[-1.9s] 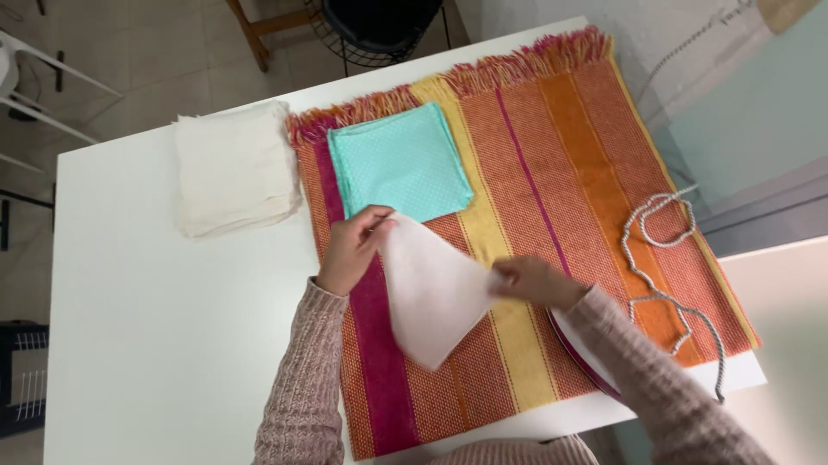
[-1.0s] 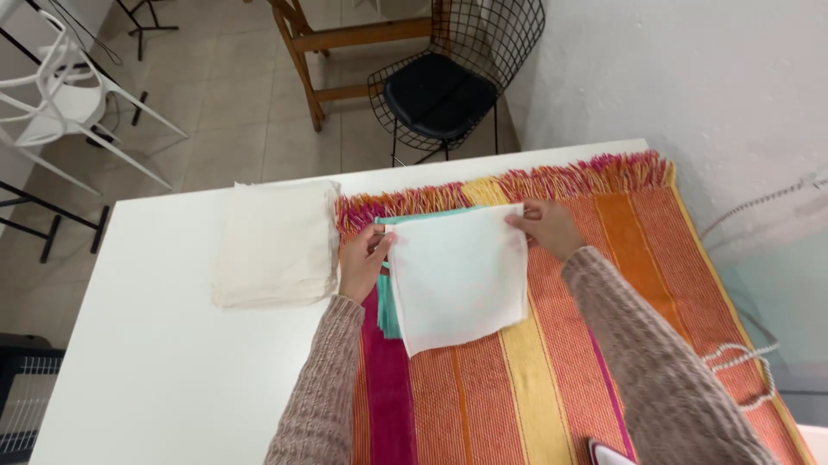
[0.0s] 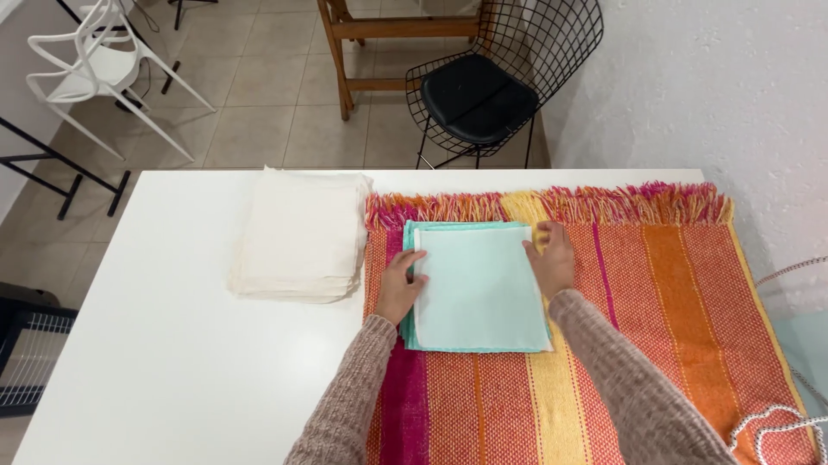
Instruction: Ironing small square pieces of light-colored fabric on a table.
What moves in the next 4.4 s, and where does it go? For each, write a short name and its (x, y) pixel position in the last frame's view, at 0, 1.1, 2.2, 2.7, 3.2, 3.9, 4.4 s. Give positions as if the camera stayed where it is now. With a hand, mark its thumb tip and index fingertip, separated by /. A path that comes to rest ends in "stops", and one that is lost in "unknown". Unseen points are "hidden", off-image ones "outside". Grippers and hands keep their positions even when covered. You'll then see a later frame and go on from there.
white fabric square: (301, 232) (303, 235) outside outside outside outside outside
left hand: (424, 278)/(427, 252) (324, 257)/(327, 250) (388, 394)/(389, 380) outside outside (452, 443)/(442, 427) (441, 436)/(437, 431)
right hand: (524, 244)/(542, 226) (508, 336)/(496, 303) (415, 427)/(424, 379) outside outside outside outside

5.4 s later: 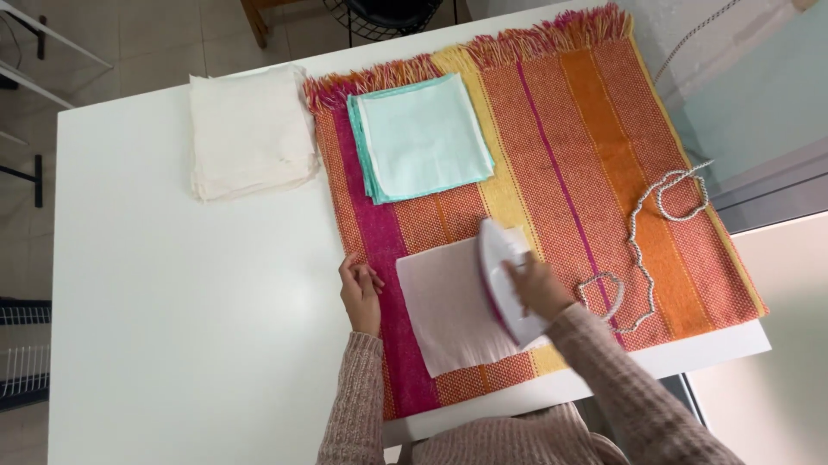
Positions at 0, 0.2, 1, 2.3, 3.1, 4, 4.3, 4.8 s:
white fabric square: (466, 301) (466, 301) (466, 301) (466, 301) (484, 309) (461, 253) (472, 254) (479, 303)
white and magenta clothes iron: (512, 285) (447, 302) (560, 313) (546, 351) (651, 287) (657, 282) stops
left hand: (361, 268)/(358, 255) (360, 273)/(358, 259) (359, 341)/(346, 319) (467, 317)/(461, 286) (492, 253)/(489, 224) (407, 193)/(412, 180) (396, 287)/(405, 273) (440, 378)/(449, 371)
right hand: (505, 266)/(516, 270) (431, 285)/(451, 288) (550, 285)/(561, 289) (539, 364)/(540, 327) (634, 265)/(651, 263) (523, 224)/(522, 216) (560, 276)/(559, 266) (554, 358)/(551, 352)

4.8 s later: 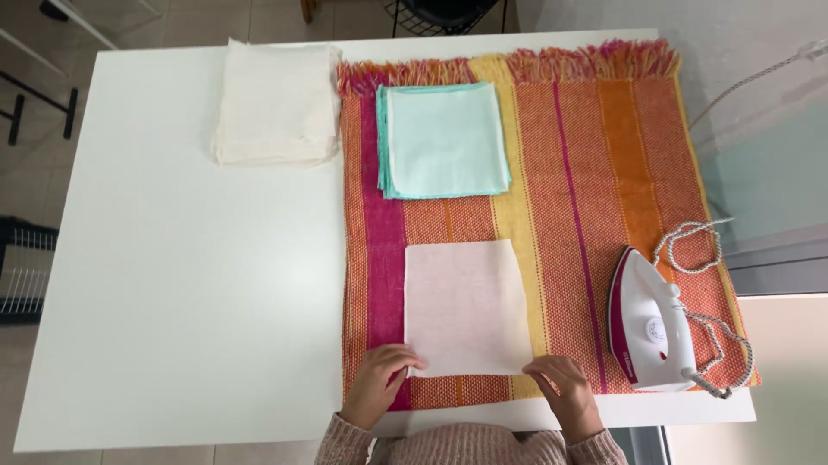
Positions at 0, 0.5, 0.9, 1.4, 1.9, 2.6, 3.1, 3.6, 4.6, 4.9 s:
white and magenta clothes iron: (651, 324) (651, 324) (651, 324) (651, 324) (651, 324) (651, 324) (651, 324) (610, 305) (537, 270) (533, 270)
left hand: (413, 374)/(423, 368) (405, 286)/(409, 270) (416, 266)/(415, 259) (410, 260)/(412, 254) (405, 259)/(410, 255) (495, 257)/(501, 252) (495, 258)/(500, 252) (495, 259)/(502, 245) (486, 258)/(488, 253) (479, 254)/(484, 250)
right hand: (529, 377)/(527, 371) (525, 287)/(526, 270) (501, 263)/(505, 253) (512, 258)/(512, 250) (511, 257)/(514, 252) (514, 257)/(511, 253) (567, 246)/(559, 241) (614, 297)/(624, 309) (537, 257)/(551, 269) (533, 255)/(547, 268)

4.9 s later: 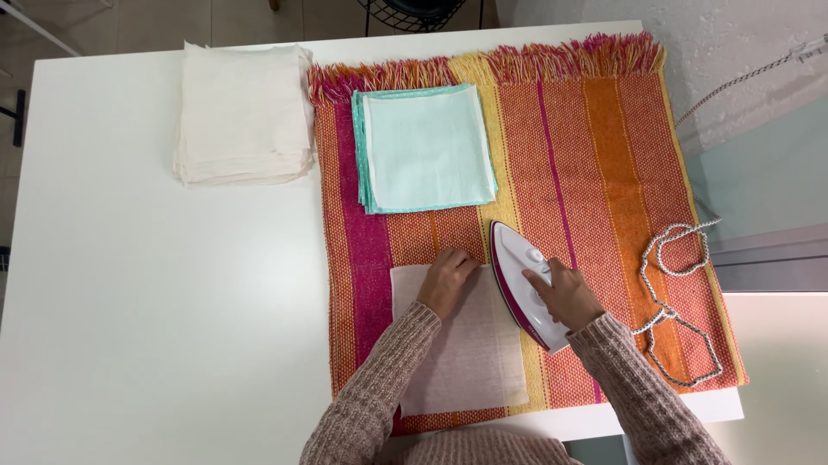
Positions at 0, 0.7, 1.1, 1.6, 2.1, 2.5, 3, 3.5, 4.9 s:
white and magenta clothes iron: (530, 288) (520, 288) (510, 289) (500, 290) (492, 289) (483, 291) (483, 293) (475, 294) (441, 298)
left hand: (473, 268)/(477, 263) (464, 272)/(467, 267) (458, 274)/(463, 266) (448, 270)/(451, 266) (438, 275)/(443, 267) (428, 275)/(432, 268) (407, 273)/(413, 271) (401, 276)/(409, 272) (385, 288)/(396, 275)
right hand: (530, 272)/(544, 284) (521, 275)/(535, 284) (509, 275)/(524, 283) (496, 274)/(514, 284) (488, 274)/(506, 283) (477, 277)/(496, 284) (478, 280)/(496, 287) (468, 281)/(486, 287) (428, 286)/(450, 280)

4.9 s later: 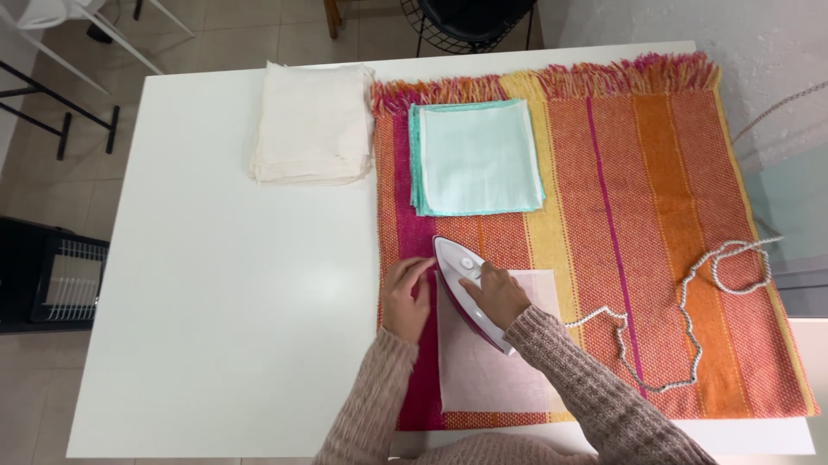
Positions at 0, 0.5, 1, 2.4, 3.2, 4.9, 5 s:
white and magenta clothes iron: (475, 294) (480, 288) (478, 288) (484, 291) (475, 288) (478, 257) (494, 279)
right hand: (463, 282)/(484, 278) (462, 274)/(489, 276) (465, 273)/(489, 280) (472, 276)/(495, 276) (463, 272)/(488, 273) (472, 255)/(490, 249) (484, 266)/(503, 251)

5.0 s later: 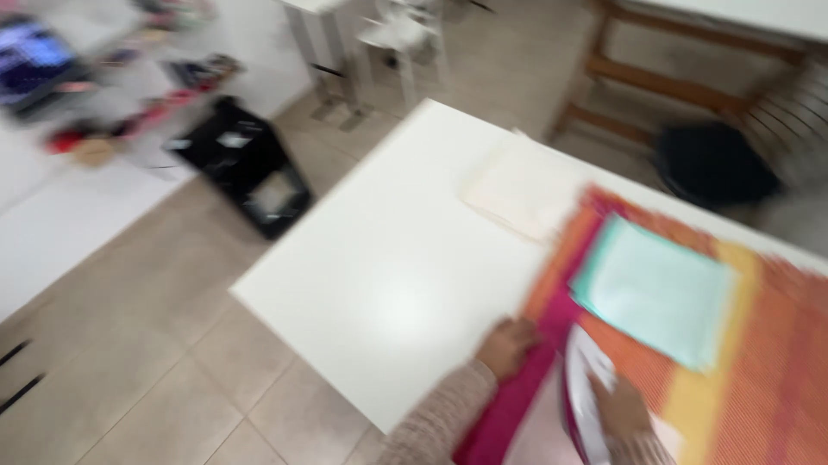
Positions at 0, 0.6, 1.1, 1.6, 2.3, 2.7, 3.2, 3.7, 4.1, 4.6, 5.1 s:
white fabric square: (563, 446) (563, 446) (563, 446) (563, 446) (577, 439) (572, 437) (580, 442) (581, 442) (580, 446) stops
white and magenta clothes iron: (593, 395) (653, 446) outside outside outside outside outside outside outside outside outside
left hand: (528, 349)/(540, 337) (581, 387)/(579, 354) (575, 383)/(574, 348) outside/(571, 461) outside outside outside outside outside outside outside
right hand: (590, 377)/(612, 376) (652, 421)/(671, 442) (720, 458)/outside outside outside outside outside outside outside outside outside

